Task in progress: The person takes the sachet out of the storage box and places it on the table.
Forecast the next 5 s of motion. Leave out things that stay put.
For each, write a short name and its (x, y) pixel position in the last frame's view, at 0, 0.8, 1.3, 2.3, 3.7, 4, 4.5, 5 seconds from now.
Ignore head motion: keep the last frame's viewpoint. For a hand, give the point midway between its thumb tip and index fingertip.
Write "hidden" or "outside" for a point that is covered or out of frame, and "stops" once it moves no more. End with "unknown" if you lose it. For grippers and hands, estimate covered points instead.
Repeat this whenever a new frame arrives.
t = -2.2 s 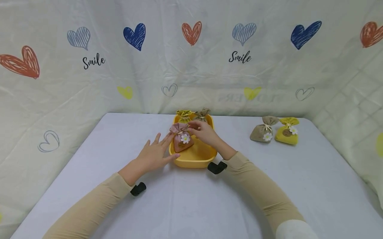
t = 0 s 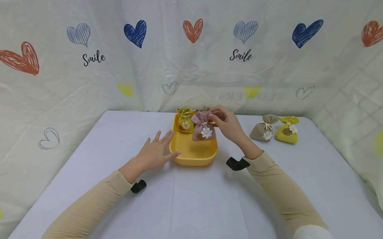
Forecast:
pink sachet with daisy: (203, 128) (218, 128) (227, 127) (259, 127) (291, 128) (296, 128) (305, 129) (313, 130)
right hand: (214, 114) (230, 114) (241, 113) (275, 112) (312, 113) (317, 114) (327, 115) (336, 117)

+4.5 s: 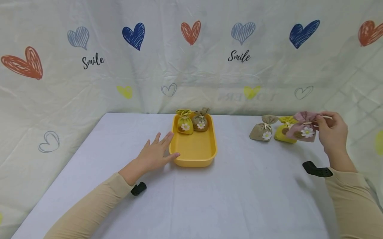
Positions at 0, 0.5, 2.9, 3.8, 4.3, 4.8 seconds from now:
pink sachet with daisy: (303, 129) (312, 130) (314, 137) stops
right hand: (325, 114) (334, 116) (342, 121) (329, 108) (307, 102) (282, 101)

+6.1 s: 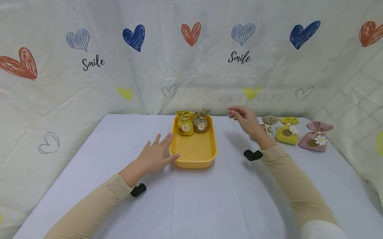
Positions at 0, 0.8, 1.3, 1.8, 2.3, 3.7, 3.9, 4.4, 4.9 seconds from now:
gray-brown sachet with daisy: (200, 122) (200, 122) (200, 122) (200, 122) (201, 122) (203, 116) (203, 115) (203, 116) (210, 114)
right hand: (235, 110) (221, 111) (217, 111) (214, 113) (212, 112) (215, 103) (215, 102) (214, 102) (223, 99)

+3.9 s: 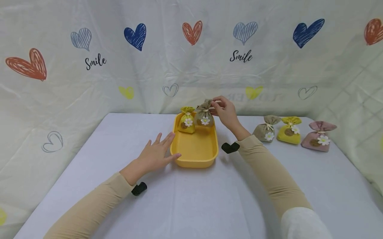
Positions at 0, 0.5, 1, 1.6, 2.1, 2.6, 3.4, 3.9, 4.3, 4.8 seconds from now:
gray-brown sachet with daisy: (204, 115) (204, 115) (211, 113) (222, 117) (226, 123) (233, 127) (245, 134) (253, 137) (259, 141) (264, 143)
right hand: (216, 102) (215, 102) (225, 98) (236, 102) (241, 107) (249, 112) (260, 120) (269, 124) (276, 128) (282, 131)

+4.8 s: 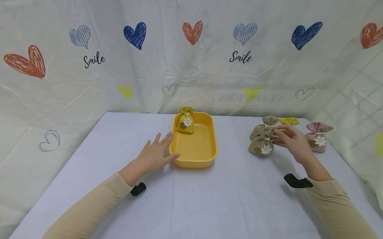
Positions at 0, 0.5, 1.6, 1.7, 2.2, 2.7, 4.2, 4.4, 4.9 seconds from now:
gray-brown sachet with daisy: (263, 143) (267, 146) (270, 150) stops
right hand: (280, 131) (287, 133) (291, 135) (291, 135) (291, 133) (296, 121) (243, 103) (236, 101) (216, 103)

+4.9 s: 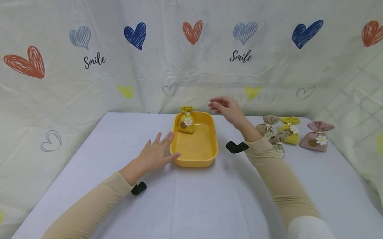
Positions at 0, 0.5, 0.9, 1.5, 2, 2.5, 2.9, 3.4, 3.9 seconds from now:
right hand: (217, 102) (209, 101) (202, 104) (199, 108) (197, 111) (193, 111) (194, 111) (193, 109) (196, 105)

